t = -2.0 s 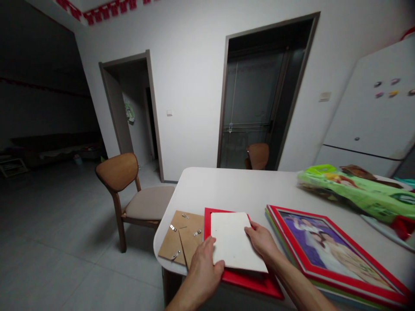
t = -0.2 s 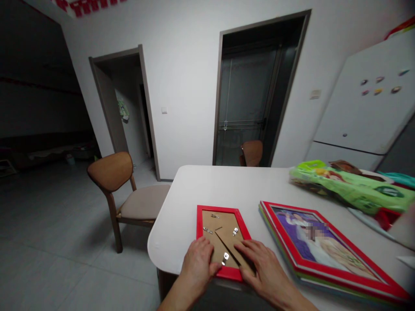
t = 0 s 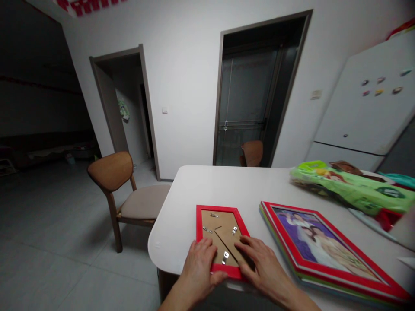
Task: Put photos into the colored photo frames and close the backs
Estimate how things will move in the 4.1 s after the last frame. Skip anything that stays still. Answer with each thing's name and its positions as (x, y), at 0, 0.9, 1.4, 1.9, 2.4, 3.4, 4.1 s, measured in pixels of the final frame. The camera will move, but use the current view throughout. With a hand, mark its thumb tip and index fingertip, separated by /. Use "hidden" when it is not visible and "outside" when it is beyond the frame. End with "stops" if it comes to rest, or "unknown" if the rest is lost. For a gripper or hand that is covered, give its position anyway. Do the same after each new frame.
red photo frame: (224, 240) (224, 240) (224, 240) (224, 240) (224, 240) (229, 247) (353, 226)
left hand: (225, 276)/(218, 249) (225, 281)/(217, 257) (225, 283)/(216, 249) (225, 288)/(216, 254) (221, 296)/(213, 252) (226, 288)/(227, 258) (298, 236)/(267, 213)
right hand: (242, 258)/(235, 242) (230, 268)/(220, 259) (218, 246)/(209, 238) (212, 235)/(205, 231) (215, 214)/(217, 217) (240, 208)/(237, 211) (339, 228)/(320, 212)

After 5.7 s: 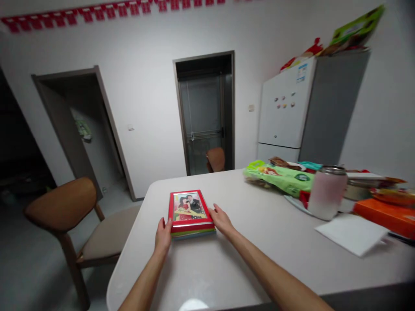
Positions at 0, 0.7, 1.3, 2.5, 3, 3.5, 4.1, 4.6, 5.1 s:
red photo frame: (189, 210) (183, 229) (183, 229) (202, 300) (202, 281) (203, 270) stops
brown backing board with stand: hidden hidden hidden (202, 296) (202, 278) (202, 268) stops
couple photo with white back: (189, 207) (183, 223) stops
red frame with purple wedding photo: (193, 230) (180, 212) stops
stack of frames with lime green one on top: (193, 234) (181, 232) stops
left hand: (171, 217)/(167, 214) (182, 210)/(165, 186) (157, 202)/(174, 227) outside outside/(232, 301) (187, 278)/(180, 251) (178, 277)/(176, 253) stops
right hand: (211, 208)/(211, 202) (187, 208)/(193, 181) (186, 200)/(186, 228) (226, 261)/(212, 252) (221, 259)/(217, 246) (218, 254)/(211, 247) (181, 261)/(182, 267) (193, 240)/(193, 238) (209, 294)/(197, 286)

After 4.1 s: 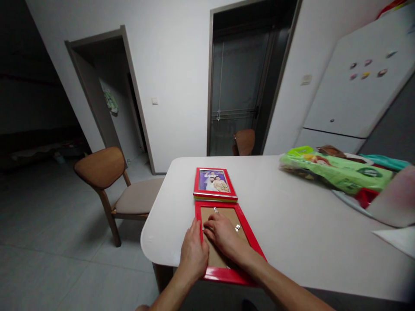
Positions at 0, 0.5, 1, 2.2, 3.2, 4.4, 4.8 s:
red photo frame: (226, 240) (226, 240) (226, 240) (226, 240) (228, 244) (242, 250) (237, 251)
brown backing board with stand: (225, 238) (225, 238) (225, 238) (195, 224) (169, 232) stops
couple photo with white back: (225, 193) (225, 193) (225, 193) (225, 193) (226, 244) (201, 247) (200, 249)
left hand: (203, 240)/(201, 220) (202, 241)/(199, 221) (202, 241)/(199, 220) (197, 257)/(192, 220) (199, 249)/(197, 224) (178, 250)/(173, 232) (198, 271)/(202, 239)
right hand: (206, 228)/(205, 233) (217, 213)/(216, 211) (234, 260)/(222, 251) (198, 223)/(193, 212) (244, 228)/(242, 214) (256, 226)/(255, 217) (229, 230)/(227, 217)

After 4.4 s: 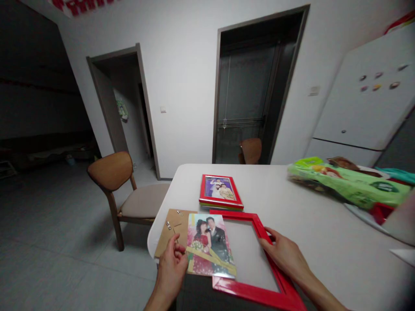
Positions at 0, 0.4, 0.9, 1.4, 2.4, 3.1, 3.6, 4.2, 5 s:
brown backing board with stand: (177, 233) (177, 233) (177, 233) (177, 233) (177, 233) (213, 242) (237, 246) stops
couple photo with white back: (210, 244) (210, 244) (216, 219) (253, 252) (236, 242) (236, 242) hidden hidden hidden
left hand: (185, 253)/(180, 236) (204, 275)/(208, 244) (209, 237)/(207, 223) (222, 259)/(219, 236) (209, 288)/(203, 245) (213, 281)/(209, 246) (239, 280)/(234, 255) (246, 301)/(232, 254) (243, 298)/(229, 254)
right hand: (263, 235)/(262, 227) (235, 237)/(233, 225) (226, 224)/(223, 218) (260, 237)/(251, 222) (232, 235)/(230, 223) (239, 266)/(225, 244) (263, 272)/(252, 254) (257, 267)/(249, 252) (248, 263)/(237, 254)

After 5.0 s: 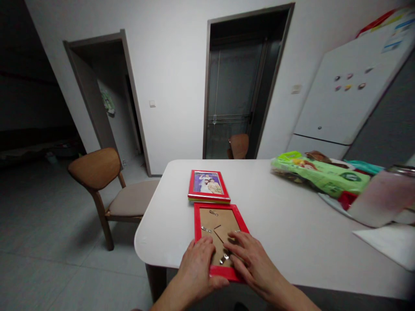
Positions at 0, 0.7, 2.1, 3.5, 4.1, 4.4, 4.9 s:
red photo frame: (222, 239) (222, 239) (222, 239) (288, 228) stops
red frame with purple wedding photo: (208, 184) (208, 184) (208, 184) (208, 184) (208, 184) (208, 184) (213, 204)
left hand: (227, 289)/(216, 248) (225, 293)/(216, 252) (238, 288)/(236, 262) (278, 246)/(259, 223) (243, 225)/(235, 210) (207, 212)/(201, 203) (200, 210)/(198, 202)
right hand: (232, 256)/(223, 247) (212, 235)/(204, 232) (217, 210)/(217, 214) (299, 236)/(293, 224) (252, 212)/(249, 201) (214, 203)/(210, 194) (211, 227)/(210, 214)

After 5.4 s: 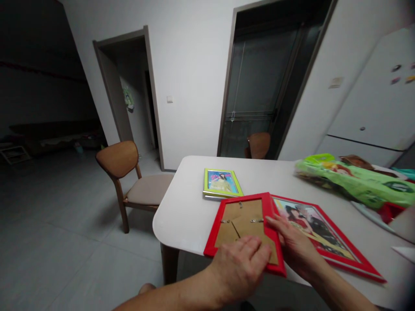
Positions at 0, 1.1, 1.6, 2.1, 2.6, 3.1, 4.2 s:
red frame with purple wedding photo: (244, 232) (231, 231) stops
brown backing board with stand: (243, 229) (229, 228) (229, 228) (229, 228) (229, 228) (229, 228) (192, 216)
left hand: (263, 267)/(274, 244) (242, 273)/(227, 228) (235, 272)/(221, 230) (231, 270)/(214, 230) (220, 249)/(208, 223) (215, 243)/(203, 219) (188, 221)/(188, 208)
right hand: (265, 220)/(254, 213) (245, 223)/(240, 223) (215, 219)/(212, 218) (220, 208)/(221, 209) (223, 216)/(218, 212) (226, 244)/(222, 241) (195, 220)/(194, 211)

